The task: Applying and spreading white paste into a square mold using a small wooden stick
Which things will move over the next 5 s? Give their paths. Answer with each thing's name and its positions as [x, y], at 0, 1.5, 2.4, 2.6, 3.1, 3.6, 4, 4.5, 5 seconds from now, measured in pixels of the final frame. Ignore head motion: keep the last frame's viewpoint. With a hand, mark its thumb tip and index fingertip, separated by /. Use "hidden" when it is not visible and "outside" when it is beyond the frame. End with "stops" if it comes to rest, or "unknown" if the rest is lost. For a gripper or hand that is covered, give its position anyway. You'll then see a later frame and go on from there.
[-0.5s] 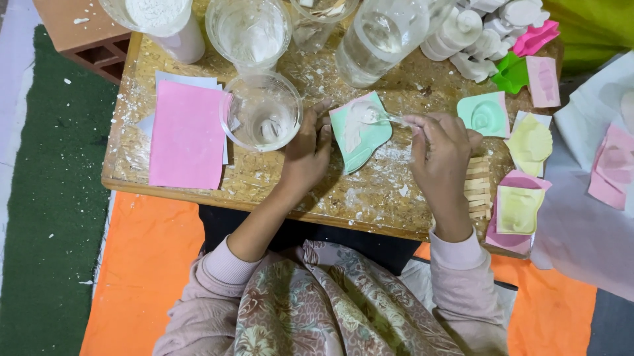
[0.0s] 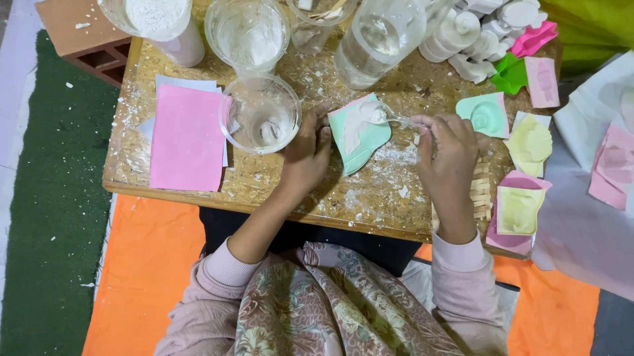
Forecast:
small clear plastic spoon: [393, 118] [398, 114] [396, 131] [396, 125] [389, 144] [383, 149] [386, 144] [380, 151] [373, 164]
right hand: [426, 130]/[415, 124] [428, 129]/[418, 120] [420, 154]/[409, 141] [421, 151]/[410, 138] [409, 169]/[402, 155] [402, 176]/[395, 163] [404, 168]/[395, 155] [400, 177]/[393, 165] [396, 188]/[388, 175]

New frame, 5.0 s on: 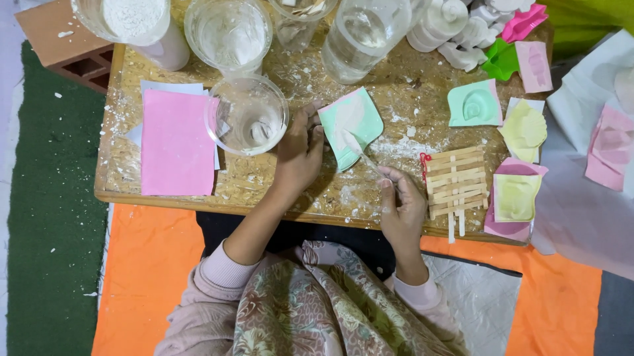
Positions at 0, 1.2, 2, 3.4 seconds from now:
small clear plastic spoon: [366, 159] [364, 149] [374, 145] [371, 143]
right hand: [389, 181]/[381, 169] [390, 171]/[380, 159] [394, 172]/[387, 159] [388, 169]/[382, 156]

